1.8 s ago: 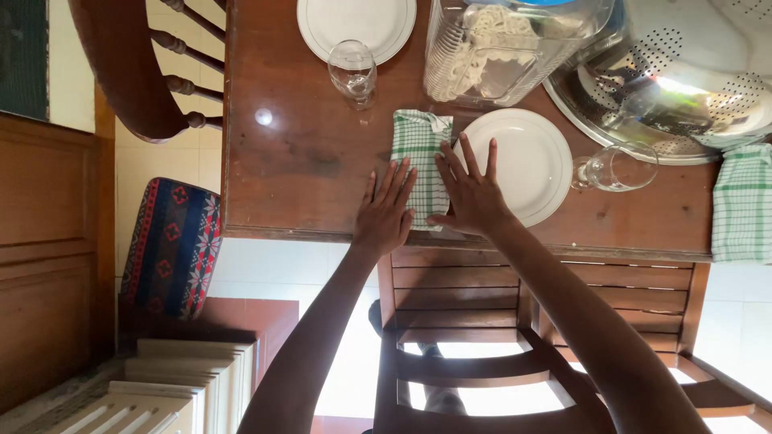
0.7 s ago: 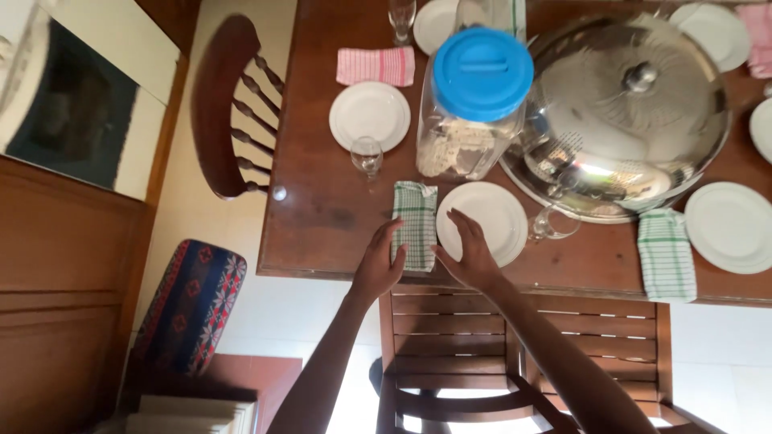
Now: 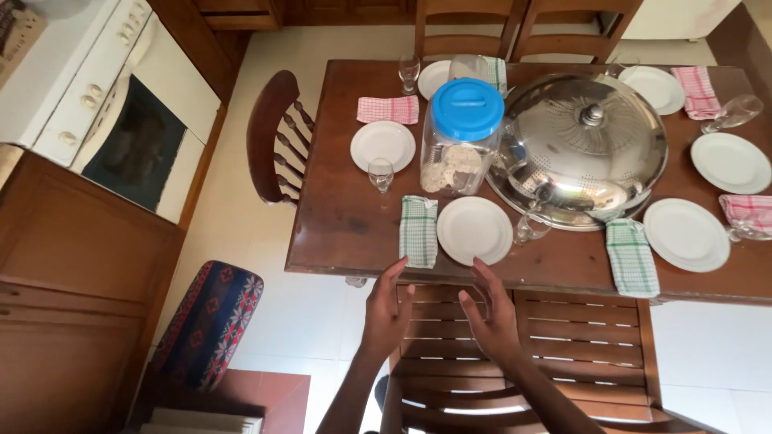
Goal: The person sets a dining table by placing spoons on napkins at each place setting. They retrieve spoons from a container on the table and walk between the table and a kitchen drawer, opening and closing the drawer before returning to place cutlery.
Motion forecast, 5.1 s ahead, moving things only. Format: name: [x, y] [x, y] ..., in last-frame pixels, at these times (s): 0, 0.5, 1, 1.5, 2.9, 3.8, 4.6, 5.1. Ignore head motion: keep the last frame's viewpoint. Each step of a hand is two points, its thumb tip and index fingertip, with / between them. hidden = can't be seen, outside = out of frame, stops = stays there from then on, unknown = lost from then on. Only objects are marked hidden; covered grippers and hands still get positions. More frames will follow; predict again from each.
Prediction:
left hand: [413, 290]/[406, 261] [415, 348]/[406, 313] [434, 351]/[430, 315] [470, 387]/[477, 355] outside outside outside outside
right hand: [462, 299]/[475, 263] [484, 361]/[496, 320] [506, 366]/[521, 327] [549, 428]/[579, 398] outside outside outside outside

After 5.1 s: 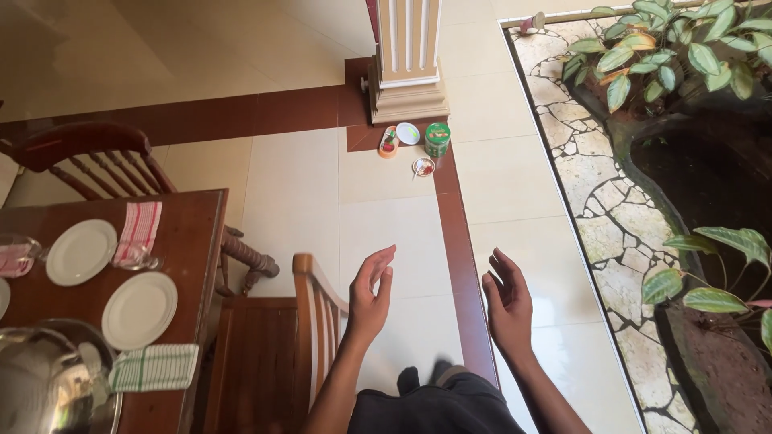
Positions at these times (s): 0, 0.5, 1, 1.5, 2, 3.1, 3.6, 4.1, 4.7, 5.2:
left hand: [390, 271]/[391, 252] [391, 135]/[391, 122] [362, 48]/[360, 38] outside outside outside outside outside outside outside
right hand: [485, 281]/[495, 253] [476, 135]/[482, 119] [434, 40]/[438, 27] outside outside outside outside outside outside outside

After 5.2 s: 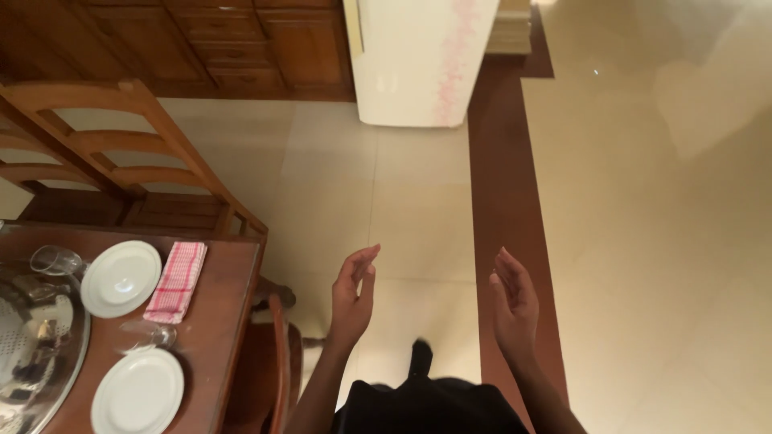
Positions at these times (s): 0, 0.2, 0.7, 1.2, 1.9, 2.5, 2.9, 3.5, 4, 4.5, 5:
left hand: [372, 271]/[375, 252] [379, 208]/[380, 192] [353, 73]/[351, 62] outside outside outside outside outside outside outside outside
right hand: [492, 282]/[501, 255] [486, 208]/[493, 185] [436, 67]/[440, 52] outside outside outside outside outside outside outside outside

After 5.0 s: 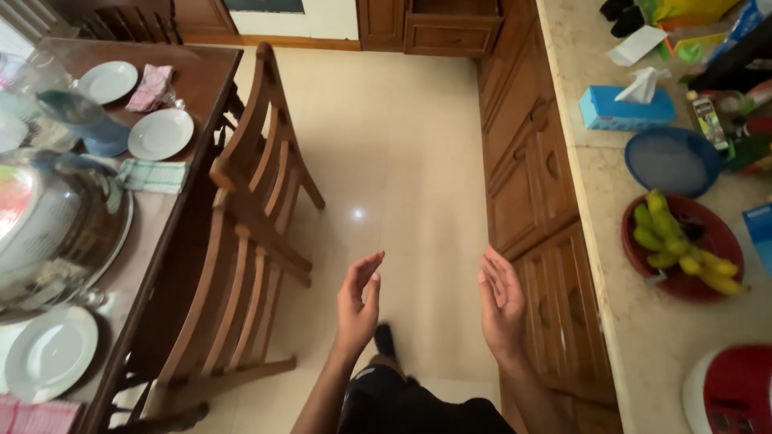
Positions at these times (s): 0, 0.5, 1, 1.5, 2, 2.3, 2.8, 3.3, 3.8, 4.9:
left hand: [378, 279]/[378, 259] [396, 101]/[397, 89] [429, 3]/outside outside outside outside outside outside [459, 10]/[461, 7] [447, 13]/[448, 15]
right hand: [481, 279]/[487, 254] [477, 108]/[484, 93] [496, 12]/[500, 5] outside outside outside outside outside [464, 10]/[462, 6] [454, 11]/[453, 11]

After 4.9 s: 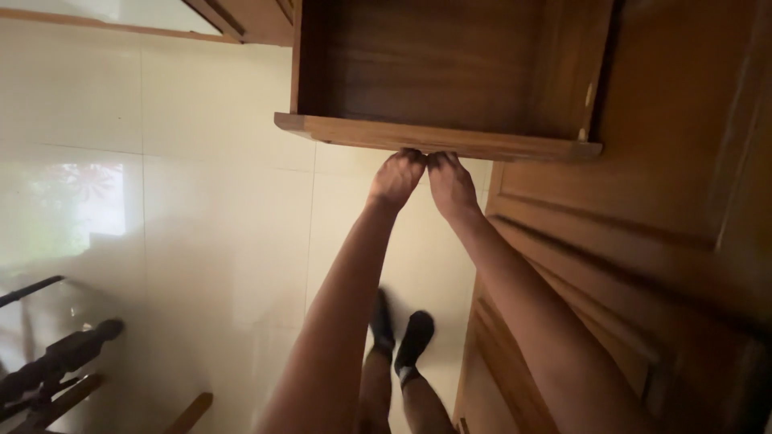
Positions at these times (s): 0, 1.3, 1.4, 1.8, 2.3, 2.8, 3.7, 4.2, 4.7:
wooden kitchen drawer: [444, 80] [450, 46] [450, 48] [451, 37] [424, 36] [417, 26] [424, 43] stops
left hand: [411, 164]/[417, 166] [417, 59]/[426, 56] [417, 56]/[427, 52] [422, 39]/[429, 37] [435, 9]/[439, 1] outside [422, 58]/[426, 23] [422, 186]/[432, 50] unknown
right hand: [433, 167]/[431, 163] [439, 71]/[433, 54] [442, 72]/[433, 54] [441, 39]/[438, 33] [448, 3]/[446, 4] outside [470, 30]/outside [690, 290]/outside unknown

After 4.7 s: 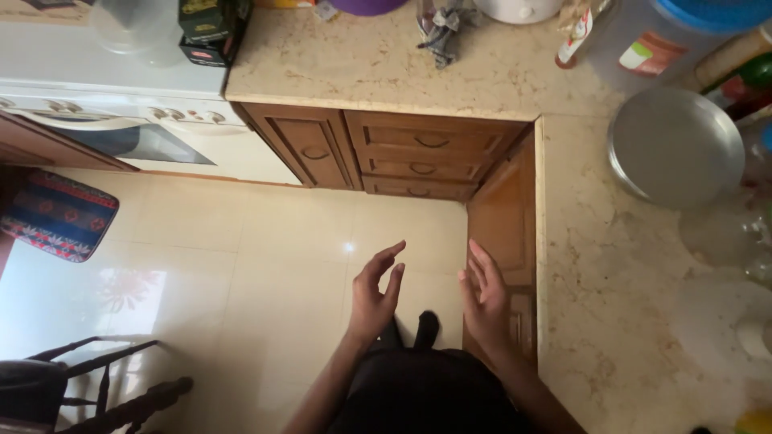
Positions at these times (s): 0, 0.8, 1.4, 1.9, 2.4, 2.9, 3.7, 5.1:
left hand: [402, 267]/[402, 248] [361, 298]/[353, 276] [266, 369]/[252, 349] [277, 409]/[255, 397] outside outside outside outside
right hand: [459, 274]/[472, 246] [438, 277]/[440, 245] [345, 311]/[335, 278] [324, 328]/[300, 303] [302, 373]/[272, 352] [277, 430]/[248, 406] outside outside

